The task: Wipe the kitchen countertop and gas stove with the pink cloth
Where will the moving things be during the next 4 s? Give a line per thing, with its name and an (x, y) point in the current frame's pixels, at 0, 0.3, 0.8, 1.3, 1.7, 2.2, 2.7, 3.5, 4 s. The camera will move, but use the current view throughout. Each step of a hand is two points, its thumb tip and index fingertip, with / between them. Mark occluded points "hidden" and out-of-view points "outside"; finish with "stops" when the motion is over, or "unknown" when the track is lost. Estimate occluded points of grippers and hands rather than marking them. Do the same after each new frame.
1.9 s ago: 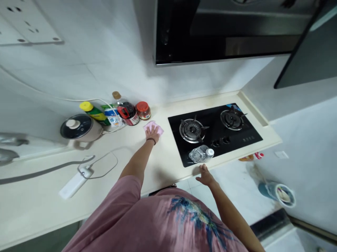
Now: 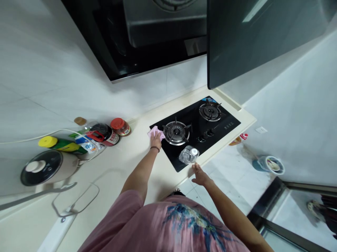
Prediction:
pink cloth: (156, 132) (168, 152) (166, 154) (150, 127) (149, 132) (168, 168) (153, 145) (141, 137) (155, 168)
left hand: (161, 138)/(161, 132) (170, 161)/(173, 152) (166, 162)/(170, 154) (154, 134)/(154, 127) (153, 138)/(150, 131) (171, 179)/(173, 168) (158, 154)/(157, 145) (148, 143)/(144, 136) (163, 179)/(160, 167)

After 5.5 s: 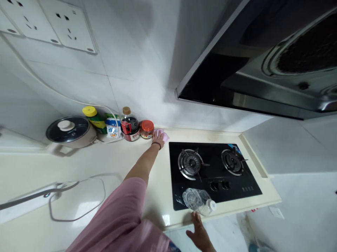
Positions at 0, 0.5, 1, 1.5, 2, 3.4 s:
pink cloth: (162, 136) (157, 151) (158, 193) (139, 155) (127, 166) (119, 144)
left hand: (164, 142)/(162, 134) (160, 162)/(160, 151) (159, 209)/(162, 193) (143, 164)/(142, 155) (133, 176)/(130, 165) (125, 152)/(123, 144)
right hand: (187, 235)/(188, 215) (188, 231)/(188, 212) (184, 229)/(188, 208) stops

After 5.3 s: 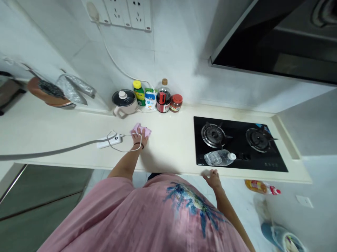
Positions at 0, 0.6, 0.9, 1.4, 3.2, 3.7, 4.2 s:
pink cloth: (141, 130) (145, 141) (165, 152) (182, 157) (128, 120) (162, 139) (166, 149)
left hand: (147, 137)/(143, 130) (152, 147)/(147, 140) (171, 160)/(168, 150) (185, 169)/(185, 158) (137, 125)/(131, 118) (167, 148)/(163, 139) (168, 158)/(167, 149)

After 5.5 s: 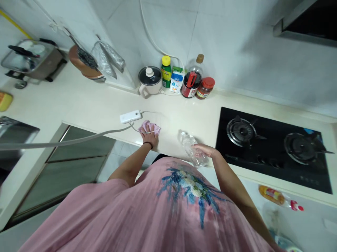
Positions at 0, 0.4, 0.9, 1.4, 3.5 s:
pink cloth: (151, 128) (150, 127) (171, 129) (199, 135) (154, 105)
clear plastic bottle with white cap: (193, 149) (211, 153) (252, 160) stops
left hand: (156, 134)/(152, 127) (156, 133)/(151, 126) (175, 140)/(173, 131) (198, 145)/(202, 137) (160, 109)/(154, 103)
right hand: (191, 148)/(192, 149) (209, 158)/(210, 148) (242, 159)/(259, 160) (228, 166)/(242, 167) (214, 169)/(224, 165)

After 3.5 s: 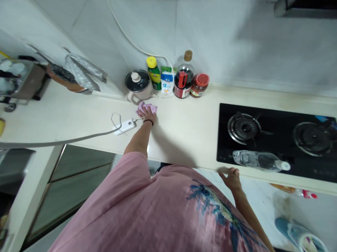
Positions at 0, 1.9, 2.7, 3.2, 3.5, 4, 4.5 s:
pink cloth: (147, 109) (160, 125) (187, 140) (136, 141) (157, 144) (207, 153) (195, 141)
left hand: (154, 113)/(147, 107) (171, 133)/(167, 125) (191, 151)/(191, 140) (143, 145)/(136, 139) (165, 150)/(159, 141) (211, 166)/(213, 155) (199, 152)/(200, 141)

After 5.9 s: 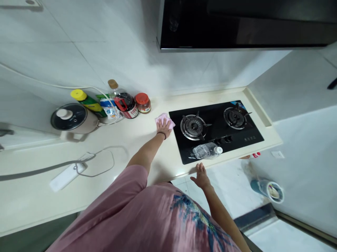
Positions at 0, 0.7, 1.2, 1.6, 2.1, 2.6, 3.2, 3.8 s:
pink cloth: (165, 121) (176, 163) (166, 130) (152, 123) (152, 165) (145, 145) (136, 131) (135, 171)
left hand: (171, 130)/(169, 122) (179, 175)/(181, 164) (169, 140)/(170, 131) (158, 131)/(156, 122) (157, 178)/(157, 164) (151, 155)/(149, 144) (142, 137)/(138, 129) (143, 181)/(139, 169)

